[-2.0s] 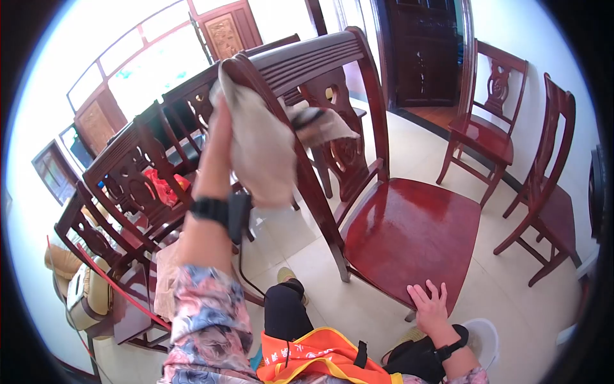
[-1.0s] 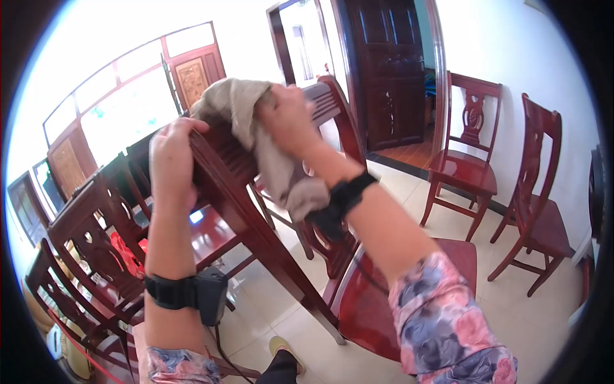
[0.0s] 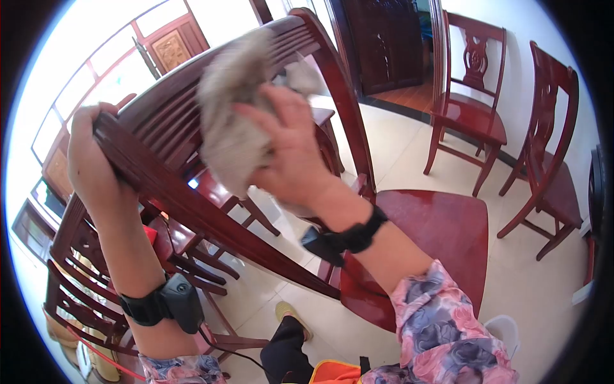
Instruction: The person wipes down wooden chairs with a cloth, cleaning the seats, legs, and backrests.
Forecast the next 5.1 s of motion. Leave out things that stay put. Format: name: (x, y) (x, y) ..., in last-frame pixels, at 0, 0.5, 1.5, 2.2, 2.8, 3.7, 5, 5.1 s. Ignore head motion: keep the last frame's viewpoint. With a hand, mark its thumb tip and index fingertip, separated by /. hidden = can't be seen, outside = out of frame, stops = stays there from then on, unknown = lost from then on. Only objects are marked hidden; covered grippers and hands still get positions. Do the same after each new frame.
grey cleaning cloth: (235, 115) (304, 157) (322, 258) (357, 186) (379, 202) (322, 63) (349, 336) (374, 335)
dark red wooden chair: (341, 206) (340, 216) (337, 220) (344, 215) (330, 220) (334, 208) (334, 260) (361, 262)
left hand: (91, 112)/(105, 109) (87, 111)/(100, 106) (86, 107)/(105, 97) (96, 105)/(115, 98) (92, 107)/(109, 99) (87, 119)/(106, 106) unknown
right hand: (266, 173)/(259, 130) (315, 166)/(324, 132) (333, 265)/(324, 250) (364, 185)/(356, 177) (365, 208)/(373, 197) (313, 77)/(329, 42) (354, 336)/(348, 308) (380, 331)/(375, 304)

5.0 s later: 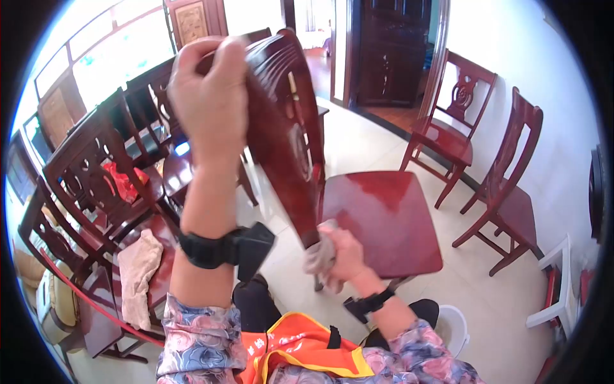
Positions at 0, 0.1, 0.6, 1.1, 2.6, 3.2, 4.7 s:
grey cleaning cloth: (321, 257) (341, 259) (426, 309) (453, 110) (338, 183) (355, 254) (354, 187)
dark red wooden chair: (321, 187) (336, 194) (396, 197) (389, 202) (380, 212) (367, 204) (366, 188)
left hand: (241, 39)/(234, 46) (307, 40)/(281, 37) (418, 254)/(414, 220) (478, 191)/(461, 119) (355, 186)/(359, 178) (356, 249)/(358, 229) (363, 189)/(364, 180)
right hand: (325, 260)/(325, 229) (345, 259)/(344, 229) (417, 306)/(436, 272) (503, 224)/(532, 198) (486, 192)/(490, 183) stops

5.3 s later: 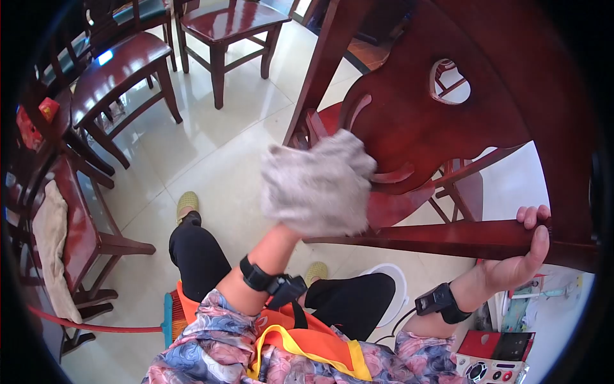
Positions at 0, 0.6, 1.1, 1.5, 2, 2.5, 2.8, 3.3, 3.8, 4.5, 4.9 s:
grey cleaning cloth: (317, 185) (383, 208) (312, 192) (341, 136) (328, 187) (355, 193) (335, 221) (337, 244) (353, 210) (365, 206) (370, 210)
dark red wooden chair: (389, 154) (407, 159) (382, 156) (381, 147) (384, 151) (386, 154) (399, 156) (393, 153) (393, 142) (393, 142) (400, 142)
left hand: (353, 195)/(360, 158) (401, 210)/(375, 163) (307, 181)/(327, 158) (353, 144)/(341, 106) (329, 173)/(338, 155) (354, 214)/(361, 182) (338, 207)/(352, 184) (342, 221)/(357, 203) (351, 196)/(375, 186) (367, 208)/(388, 186) (354, 209)/(379, 173)
right hand: (544, 233)/(541, 209) (539, 227)/(545, 208) (542, 233)/(540, 207) (546, 235)/(544, 210) (544, 235)/(542, 209) (542, 233)/(542, 208) (540, 234)/(541, 209) (430, 203)/(415, 195) (399, 177)/(389, 178) (402, 177)/(391, 178) (404, 175)/(394, 161)

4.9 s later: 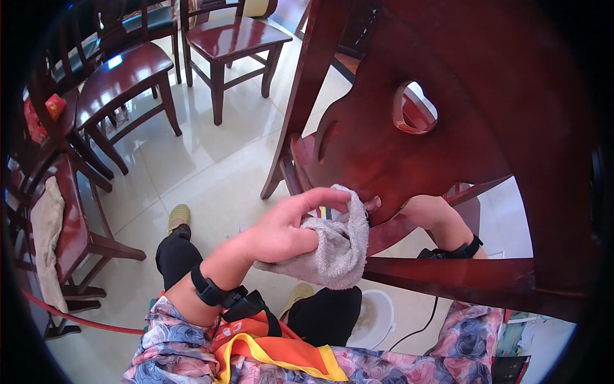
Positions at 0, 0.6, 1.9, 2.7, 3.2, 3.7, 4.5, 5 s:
grey cleaning cloth: (334, 242) (343, 233) (323, 227) (261, 257) (291, 180) (319, 155) (322, 162) (293, 174)
dark red wooden chair: (366, 173) (363, 172) (354, 177) (358, 181) (368, 174) (364, 181) stops
left hand: (316, 240)/(347, 204) (339, 243)/(360, 207) (320, 226)/(311, 222) (264, 255)/(267, 249) (290, 167)/(317, 133) (299, 171)/(322, 142) (316, 161)/(332, 136) (306, 157)/(300, 144)
right hand: (375, 207)/(367, 191) (377, 199)/(366, 189) (368, 196)/(354, 189) (401, 213)/(395, 207) (403, 187)/(400, 176) (387, 183)/(389, 170) (383, 184)/(388, 169) (381, 186)/(387, 169)

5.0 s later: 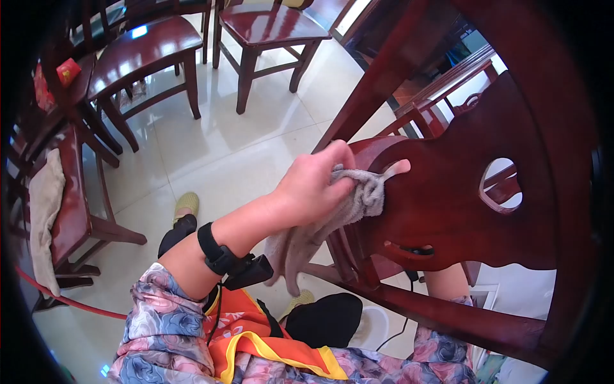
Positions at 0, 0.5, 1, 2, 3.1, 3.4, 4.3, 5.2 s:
grey cleaning cloth: (341, 204) (354, 211) (297, 209) (311, 214) (313, 262) (315, 264) (330, 254) (316, 219)
dark red wooden chair: (401, 211) (398, 216) (390, 215) (392, 214) (388, 217) (376, 219) (388, 212) (406, 202)
left hand: (359, 188)/(354, 172) (338, 219)/(344, 205) (288, 168)/(294, 158) (312, 219)/(317, 217) (310, 252)/(323, 254) (306, 258)/(314, 257) (332, 252)/(327, 257) (315, 210)/(320, 209)
right hand: (415, 219)/(423, 202) (414, 221)/(422, 204) (410, 248)/(417, 229) (384, 300)/(398, 271) (446, 311)/(462, 295) (446, 301)/(458, 287) (492, 266)/(493, 259) (511, 256)/(509, 253)

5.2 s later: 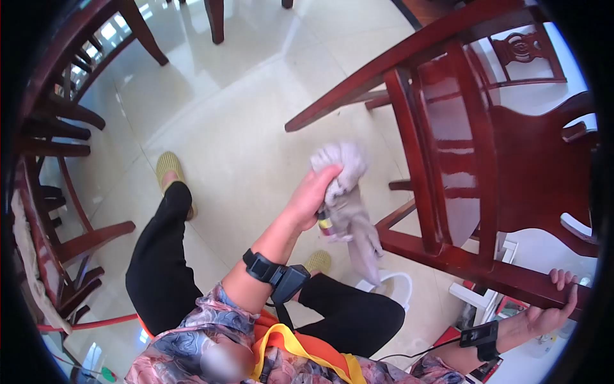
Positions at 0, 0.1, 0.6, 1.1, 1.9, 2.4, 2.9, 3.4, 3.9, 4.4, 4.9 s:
grey cleaning cloth: (345, 187) (356, 105) (323, 114) (376, 55) (387, 91) (339, 113) (367, 88) (385, 112) (343, 179) (386, 92) (359, 117)
dark red wooden chair: (470, 163) (475, 156) (488, 143) (494, 160) (479, 188) (467, 186) (467, 204) (465, 210) (455, 215) (462, 216) (445, 225)
left hand: (343, 174)/(350, 168) (380, 137)/(379, 114) (317, 113)/(323, 105) (360, 66)/(363, 75) (387, 107)/(386, 98) (354, 112)/(340, 107) (361, 87)/(355, 89) (381, 138)/(378, 128) (313, 173)/(321, 169) (362, 104)/(367, 96) (395, 124)/(396, 119)
right hand: (574, 289)/(573, 281) (571, 288)/(571, 280) (582, 256)/(580, 250) (584, 243)/(581, 238) (577, 257)/(577, 250) (572, 261)/(573, 253) (566, 270)/(567, 262) (567, 270)/(567, 262) (566, 272)/(566, 262) (562, 277)/(562, 268) (560, 283)/(560, 274)

